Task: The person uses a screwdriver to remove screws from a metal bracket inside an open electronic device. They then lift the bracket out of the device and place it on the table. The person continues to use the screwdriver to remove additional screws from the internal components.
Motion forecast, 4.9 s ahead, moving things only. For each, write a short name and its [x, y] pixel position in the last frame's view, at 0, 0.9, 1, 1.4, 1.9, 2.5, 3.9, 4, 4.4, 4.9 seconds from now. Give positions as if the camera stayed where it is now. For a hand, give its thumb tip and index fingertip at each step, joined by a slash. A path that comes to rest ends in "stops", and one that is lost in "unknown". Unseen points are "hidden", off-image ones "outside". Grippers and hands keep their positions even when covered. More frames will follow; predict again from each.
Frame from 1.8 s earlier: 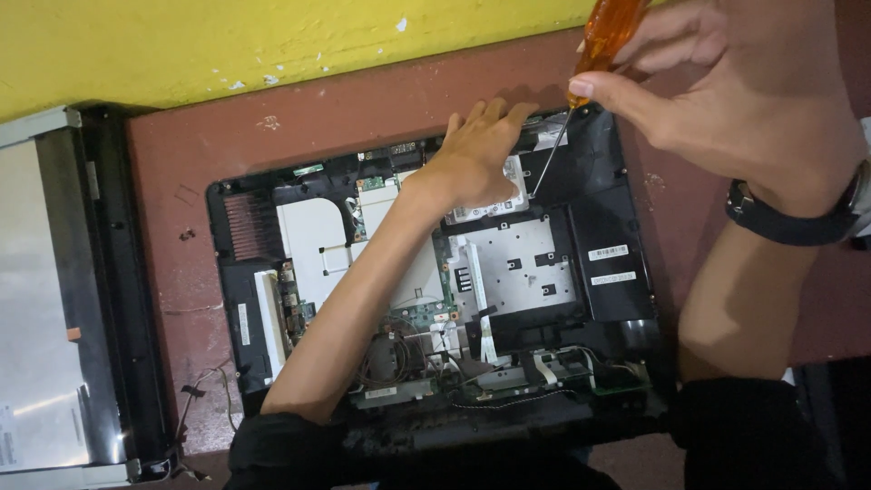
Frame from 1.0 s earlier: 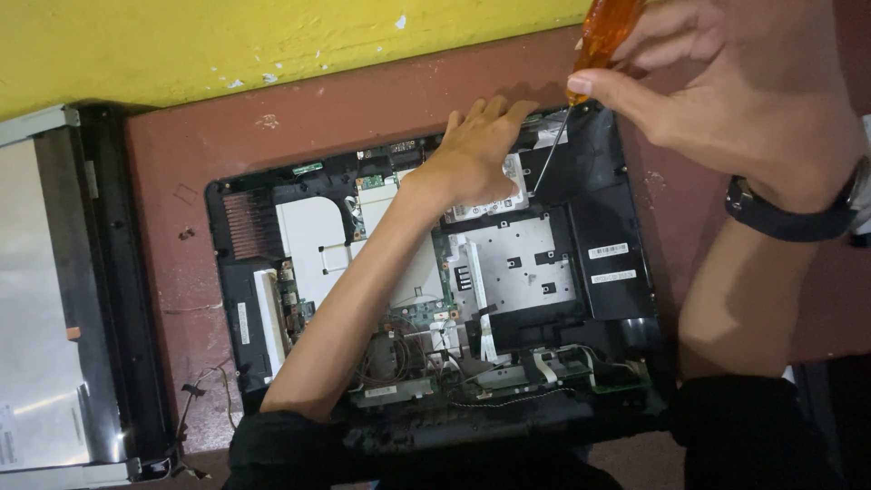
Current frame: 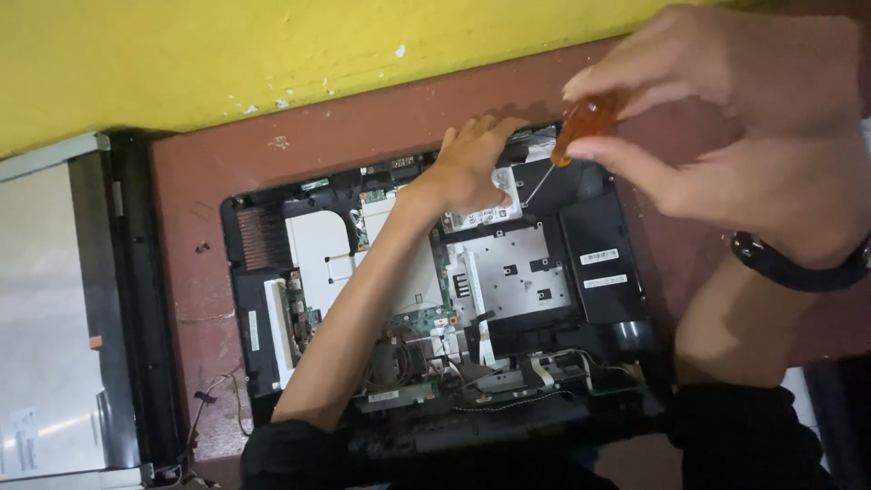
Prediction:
orange-handled screwdriver: [572, 139] [572, 166] [570, 167] [564, 168] [578, 147] [573, 156] [582, 152] stops
right hand: [559, 150]/[562, 109] [566, 174]/[579, 134] [559, 187]/[583, 140] [552, 181]/[576, 152] [585, 139]/[582, 121] [567, 161]/[585, 126] [585, 148]/[592, 125] [606, 126]/[602, 115] [598, 115]/[597, 111] [591, 140]/[603, 109]

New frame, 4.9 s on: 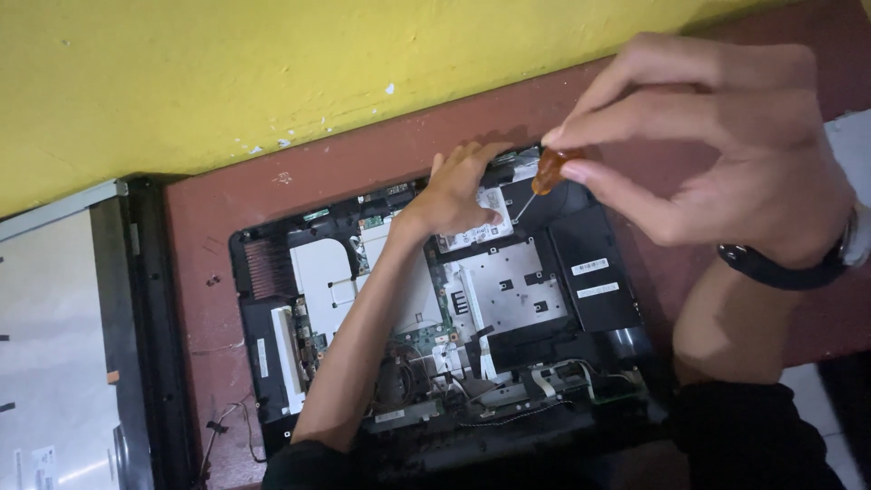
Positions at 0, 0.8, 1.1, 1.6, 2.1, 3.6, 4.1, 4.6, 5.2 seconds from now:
orange-handled screwdriver: [544, 176] [552, 175] [559, 173] [559, 177] [552, 175] [555, 173] [554, 178] [544, 257] [541, 288]
left hand: [501, 223]/[511, 144] [502, 224]/[512, 146] [501, 225]/[512, 146] [503, 226]/[512, 145] [503, 225]/[513, 146] [501, 225]/[510, 146] [498, 224]/[515, 143] [585, 186]/[589, 179] [567, 193]/[577, 117]
right hand: [553, 165]/[558, 139] [545, 165]/[558, 146] [553, 165]/[562, 130] [549, 171]/[555, 149] [564, 150]/[555, 135] [561, 164]/[550, 137] [484, 136]/[628, 149] [613, 161]/[555, 141] [568, 182]/[540, 154]

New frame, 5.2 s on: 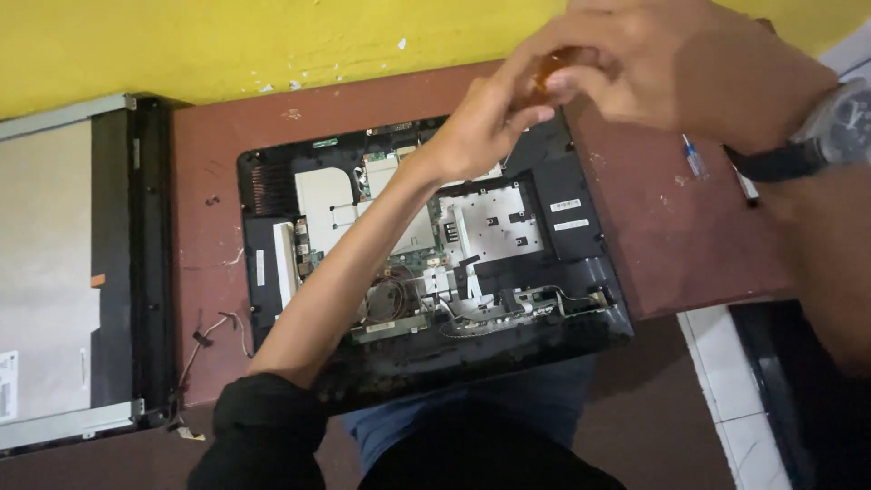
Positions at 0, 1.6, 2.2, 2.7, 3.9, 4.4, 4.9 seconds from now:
orange-handled screwdriver: [547, 79] [643, 115] [619, 122] [607, 119] stops
small blue-handled screwdriver: [689, 147] [689, 147] [689, 147] [689, 147] [678, 118] [674, 80] [675, 80]
left hand: [551, 109]/[565, 29] [489, 159]/[487, 105] [485, 202]/[501, 159] [522, 206]/[533, 162] [551, 161]/[554, 164] [521, 159]/[522, 165] [542, 191]/[540, 191]
right hand: [556, 74]/[535, 55] [641, 134]/[654, 145] [625, 141]/[644, 136] [786, 144]/[807, 124] [685, 141]/[693, 127] [723, 86]/[697, 74] [729, 182]/[785, 118]

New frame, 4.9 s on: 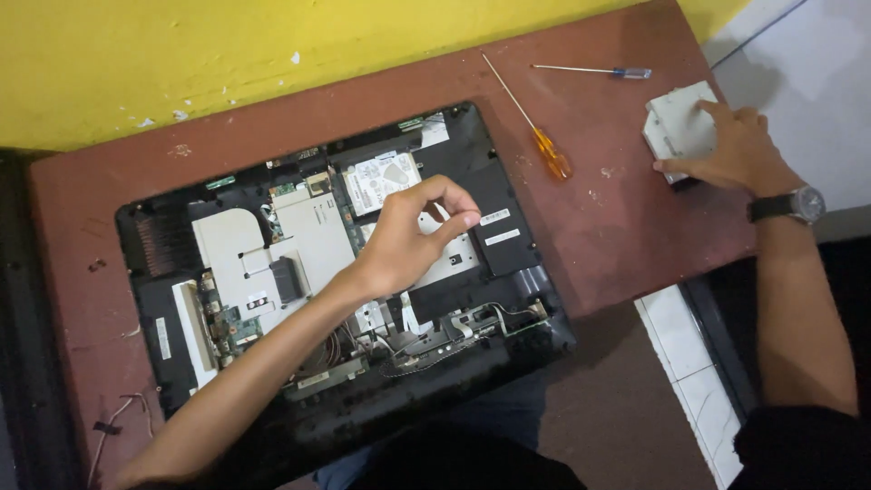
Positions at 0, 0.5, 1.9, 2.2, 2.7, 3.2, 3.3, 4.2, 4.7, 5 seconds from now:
silver optical disc drive: [687, 131] [589, 157] [503, 223] [512, 218] [486, 228] [504, 220] [506, 217] [509, 220] [485, 231] [479, 230]
left hand: [475, 215]/[473, 216] [471, 218]/[469, 219] [88, 179]/[93, 190] [104, 165]/[113, 171] [133, 169]/[136, 183] stops
right hand: [660, 170]/[704, 101] [588, 220]/[576, 136] [562, 254]/[532, 146] [557, 197]/[554, 170] [546, 210]/[535, 182] [552, 209]/[556, 191] [555, 209]/[560, 194] [554, 207]/[560, 187] [539, 218]/[525, 208] [541, 221]/[534, 202]

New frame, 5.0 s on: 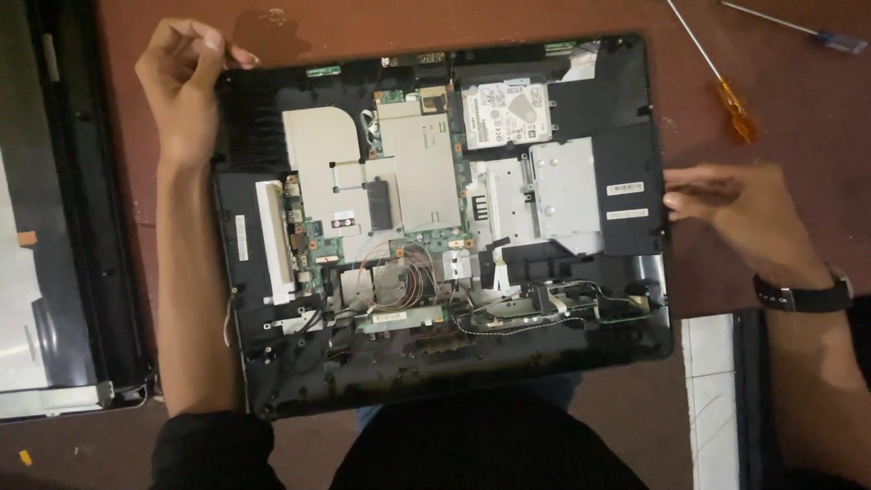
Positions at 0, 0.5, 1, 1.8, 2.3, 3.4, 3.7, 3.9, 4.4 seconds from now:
silver optical disc drive: [588, 195] [584, 197] [582, 202] [568, 202] [546, 207] [530, 216] stops
right hand: [664, 201]/[660, 177] [662, 208]/[654, 172] [655, 216]/[648, 171] [644, 221]/[666, 162] [647, 223]/[655, 154] [645, 164]/[686, 106] [480, 178]/[471, 169] [470, 141]/[472, 143] [495, 260]/[468, 149]

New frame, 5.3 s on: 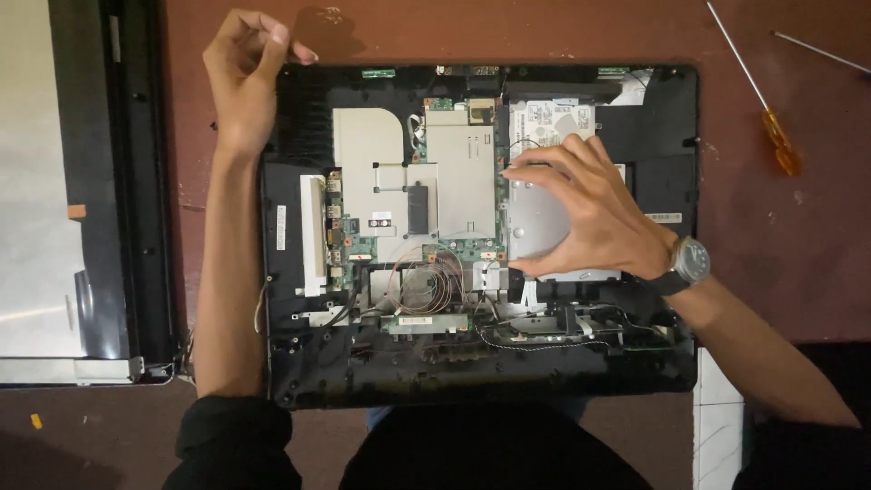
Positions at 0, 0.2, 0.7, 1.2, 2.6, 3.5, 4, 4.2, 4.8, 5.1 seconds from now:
orange-handled screwdriver: [765, 110] [765, 110] [765, 110] [770, 119] [751, 240] [740, 181] [740, 98] [733, 87] [662, 144] [636, 143]
left hand: [284, 26]/[284, 37] [284, 26]/[285, 37] [288, 29]/[283, 38] [447, 134]/[442, 124] [535, 224]/[526, 197] [535, 217]/[539, 214] [518, 161]/[528, 143] [512, 151]/[521, 131] [495, 217]/[525, 124] [493, 218]/[520, 127]
right hand: [512, 271]/[511, 174] [509, 270]/[507, 177] [508, 268]/[506, 186] [763, 130]/[793, 111] [786, 256]/[800, 239] [834, 169]/[824, 133] [822, 89]/[805, 74] [809, 71]/[803, 56] [642, 153]/[701, 95] [605, 143]/[724, 32]

